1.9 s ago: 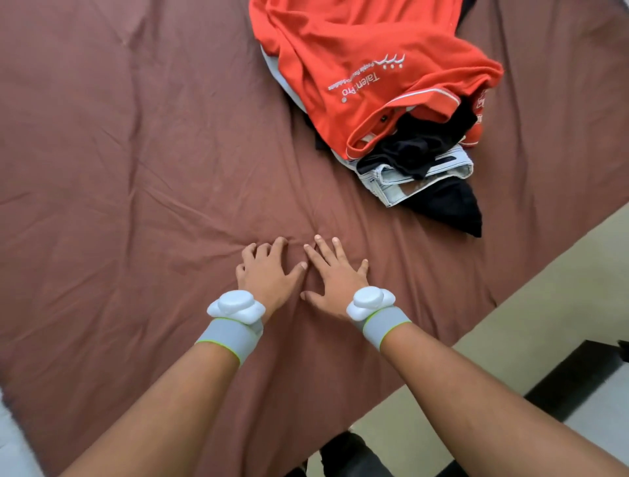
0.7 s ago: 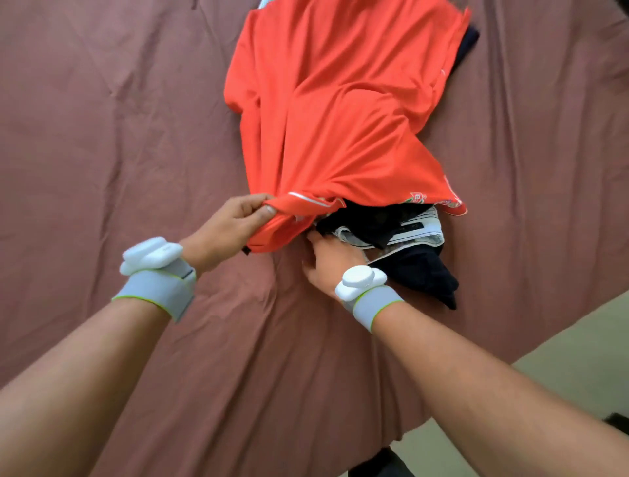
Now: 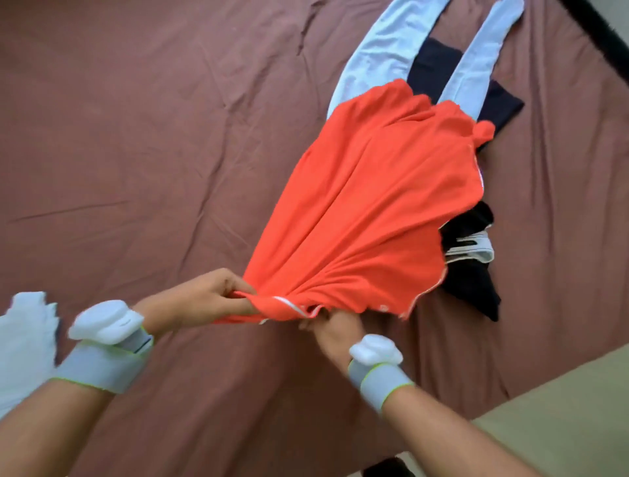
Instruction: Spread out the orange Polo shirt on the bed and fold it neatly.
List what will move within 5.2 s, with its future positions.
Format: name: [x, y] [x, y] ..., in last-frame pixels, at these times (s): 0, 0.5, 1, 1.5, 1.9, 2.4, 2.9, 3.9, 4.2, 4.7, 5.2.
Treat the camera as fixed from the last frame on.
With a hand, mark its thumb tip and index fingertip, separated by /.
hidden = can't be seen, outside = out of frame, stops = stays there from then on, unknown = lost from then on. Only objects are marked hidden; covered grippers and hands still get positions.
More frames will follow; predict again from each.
orange polo shirt: [374, 202] [305, 216] [306, 222] [241, 303] [234, 321] [206, 264] [211, 283] [207, 273] [203, 274] [212, 277] [236, 284]
left hand: [252, 316]/[245, 324] [219, 368]/[211, 321] [221, 387]/[235, 378] [178, 365]/[187, 344] [176, 286]/[177, 274] [198, 330]/[181, 289] [301, 390]/[311, 376] [246, 348]/[244, 334] [271, 349]/[253, 321] [299, 365]/[307, 350] [293, 402]/[304, 365]
right hand: [294, 323]/[294, 320] [225, 360]/[221, 342] [302, 301]/[291, 277] [236, 382]/[242, 356] [265, 251]/[241, 236] [231, 307]/[219, 276] [332, 340]/[334, 296] [328, 302]/[308, 269] [318, 296]/[322, 274] [356, 307]/[354, 300] [334, 349]/[326, 332]

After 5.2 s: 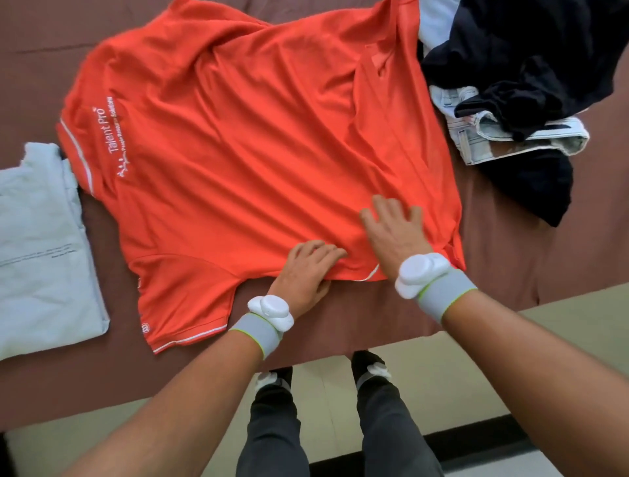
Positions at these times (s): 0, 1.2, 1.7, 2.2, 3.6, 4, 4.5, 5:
orange polo shirt: [265, 157] [246, 177] [216, 189] [213, 192] [262, 192] [284, 188] [304, 180] [323, 128]
left hand: [319, 284]/[334, 252] [102, 195]/[94, 201] [45, 211]/[38, 206] [209, 288]/[200, 256] [421, 235]/[419, 203] [441, 200]/[426, 179] [465, 215]/[453, 217] [416, 134]/[407, 125]
right hand: [373, 233]/[361, 220] [121, 291]/[137, 261] [106, 303]/[89, 292] [220, 314]/[233, 276] [435, 262]/[448, 241] [451, 280]/[451, 255] [437, 269]/[454, 265] [455, 277]/[462, 267]

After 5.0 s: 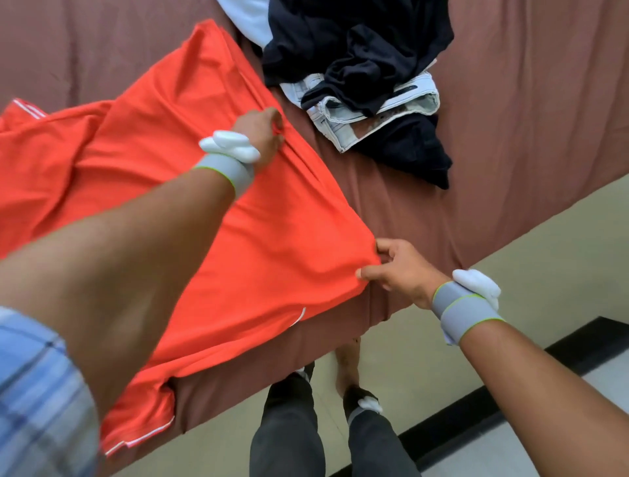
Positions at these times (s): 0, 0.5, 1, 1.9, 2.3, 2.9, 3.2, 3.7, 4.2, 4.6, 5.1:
orange polo shirt: [167, 167] [209, 242] [140, 218] [141, 275] [131, 285] [120, 260] [119, 219] [119, 209] [104, 215] [100, 216] [127, 220]
left hand: [282, 136]/[274, 129] [274, 108]/[274, 97] [289, 230]/[275, 189] [126, 445]/[131, 417] [139, 461]/[132, 422] [53, 446]/[56, 416] outside [25, 327]/[19, 331] [30, 306]/outside [245, 247]/[231, 213] [258, 253]/[265, 246]
right hand: [356, 273]/[361, 261] [368, 269]/[367, 267] [317, 310]/[297, 259] [241, 366]/[219, 352] [274, 334]/[265, 329] [308, 272]/[293, 255] [224, 187]/[204, 163] [195, 247]/[169, 224] [270, 183]/[273, 144] [313, 194]/[290, 159] [349, 214]/[339, 205]

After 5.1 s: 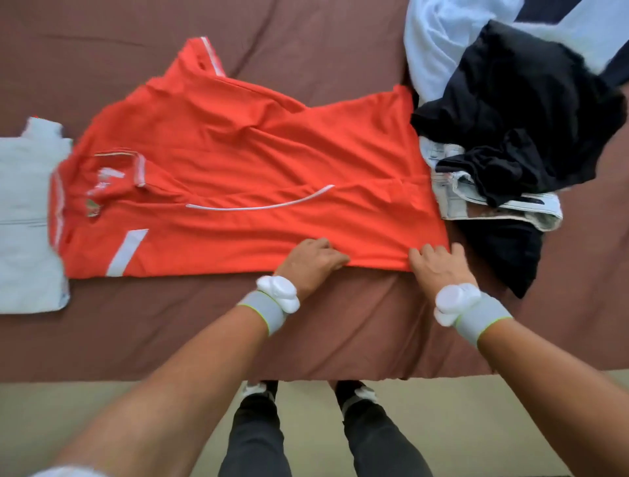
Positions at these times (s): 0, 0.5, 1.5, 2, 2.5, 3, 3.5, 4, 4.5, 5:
orange polo shirt: [255, 182] [257, 178] [199, 194] [242, 181] [245, 179] [257, 168] [272, 163] [277, 151] [286, 155] [282, 161]
left hand: [337, 264]/[342, 260] [111, 263]/[80, 248] [87, 271]/[76, 250] [131, 252]/[121, 231] [260, 255]/[249, 217] [390, 198]/[383, 170] [411, 192]/[416, 178] [408, 187]/[410, 184] [427, 182]/[426, 172] [419, 185]/[418, 156]
right hand: [429, 274]/[422, 261] [242, 286]/[233, 267] [165, 278]/[168, 255] [354, 259]/[369, 245] [404, 243]/[438, 219] [417, 239]/[435, 214] [436, 227]/[442, 224] [422, 227]/[427, 212] [424, 234]/[436, 226] [423, 236]/[438, 208]

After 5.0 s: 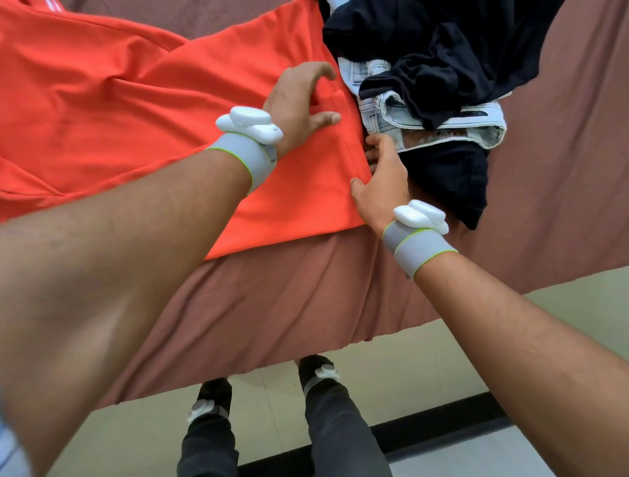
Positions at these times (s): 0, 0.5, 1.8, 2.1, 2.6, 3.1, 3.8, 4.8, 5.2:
orange polo shirt: [152, 118] [151, 122] [155, 161] [145, 156] [111, 163] [74, 171] [85, 163] [118, 175] [136, 169]
left hand: [336, 120]/[329, 84] [331, 137]/[331, 129] [217, 275]/[220, 266] [93, 274]/[79, 246] [1, 302]/outside outside outside [60, 314]/[34, 257] outside/[39, 264]
right hand: [354, 182]/[364, 145] [336, 177]/[362, 120] [364, 202]/[370, 212] [369, 210]/[381, 190] [98, 294]/[65, 249] [54, 309]/[46, 274] outside [125, 292]/[79, 240] [242, 255]/[224, 218]

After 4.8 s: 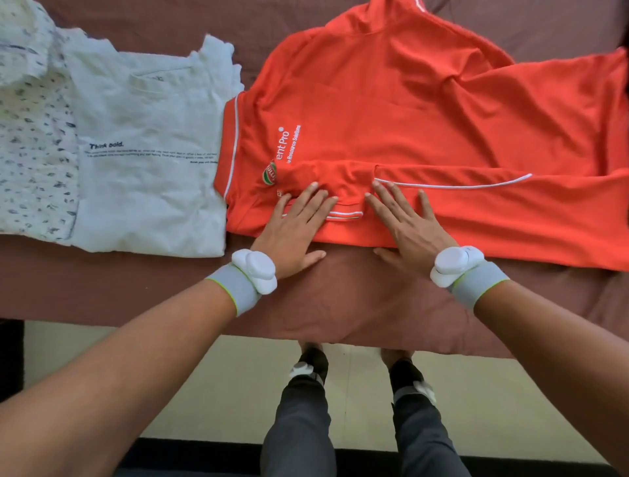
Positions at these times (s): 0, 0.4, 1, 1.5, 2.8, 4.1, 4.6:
orange polo shirt: [432, 152] [430, 151] [436, 182] [398, 186] [426, 204] [422, 207] [411, 202]
left hand: [322, 251]/[329, 197] [292, 220]/[313, 203] [311, 231]/[332, 202] [338, 70]/[320, 46] [290, 165]/[302, 144] [287, 149]/[287, 143] [393, 163]/[395, 128]
right hand: [381, 249]/[372, 195] [493, 250]/[474, 213] [514, 254]/[487, 224] [475, 117]/[483, 81] [363, 151]/[358, 133] [374, 130]/[375, 113] [450, 168]/[461, 130]

